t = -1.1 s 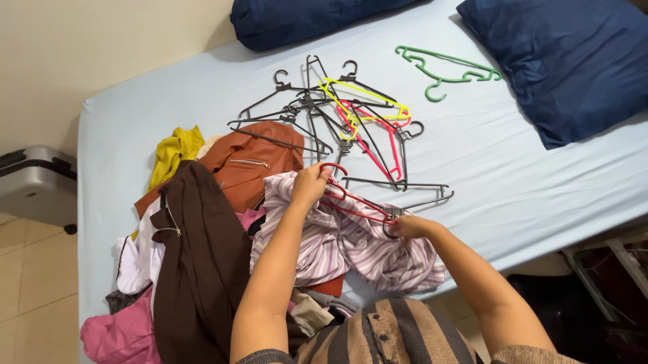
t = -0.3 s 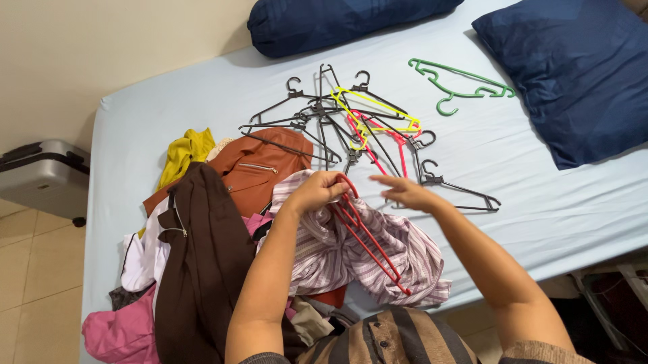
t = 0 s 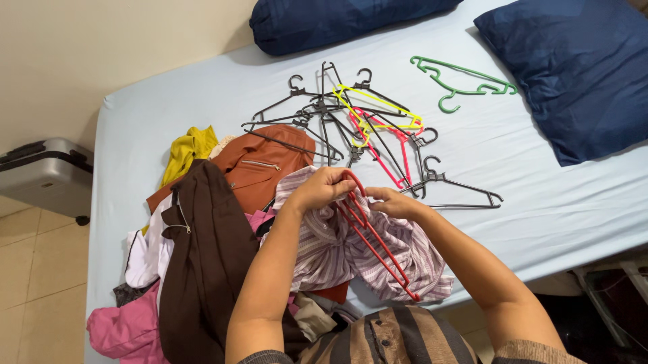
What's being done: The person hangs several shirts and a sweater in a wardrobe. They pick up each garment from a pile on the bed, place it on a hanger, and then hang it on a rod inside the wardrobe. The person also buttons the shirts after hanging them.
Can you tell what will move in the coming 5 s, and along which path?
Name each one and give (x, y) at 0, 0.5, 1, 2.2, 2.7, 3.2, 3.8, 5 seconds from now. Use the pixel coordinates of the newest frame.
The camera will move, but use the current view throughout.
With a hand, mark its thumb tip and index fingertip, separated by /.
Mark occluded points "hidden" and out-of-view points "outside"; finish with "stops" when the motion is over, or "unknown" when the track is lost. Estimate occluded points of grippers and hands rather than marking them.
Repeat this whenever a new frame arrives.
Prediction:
purple and white striped shirt: (349, 243) (350, 235) (342, 227) (382, 255) (378, 304) outside outside hidden
red plastic hanger: (373, 238) (360, 222) (340, 175) (465, 197) (465, 275) outside outside hidden
left hand: (355, 183)/(358, 189) (324, 169)/(329, 174) (315, 153)/(310, 153) (380, 211)/(400, 199) (328, 207)/(334, 183) (289, 299)/(285, 297) outside unknown
right hand: (371, 209)/(357, 195) (395, 186)/(395, 179) (414, 152)/(420, 165) (544, 257)/(547, 263) (562, 362)/outside outside outside unknown

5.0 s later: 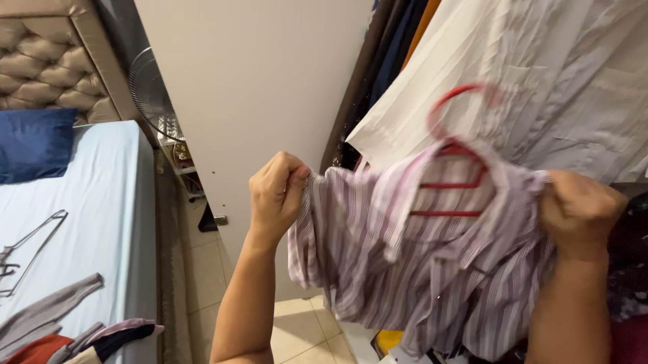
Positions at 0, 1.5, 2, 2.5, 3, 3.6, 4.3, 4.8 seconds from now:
purple and white striped shirt: (420, 253) (584, 103) (599, 99) (630, 104) (625, 110) (593, 119) (590, 118) (586, 119)
red plastic hanger: (451, 180) outside outside outside outside hidden hidden hidden
left hand: (303, 165)/(299, 174) outside outside (642, 79)/(612, 65) (619, 63)/(614, 61) (626, 63)/(620, 59) (612, 54)/(611, 51) (618, 64)/(613, 62)
right hand: (549, 176)/(549, 179) outside outside outside outside (636, 66)/(641, 74) (620, 60)/(620, 60) (614, 65)/(616, 69)

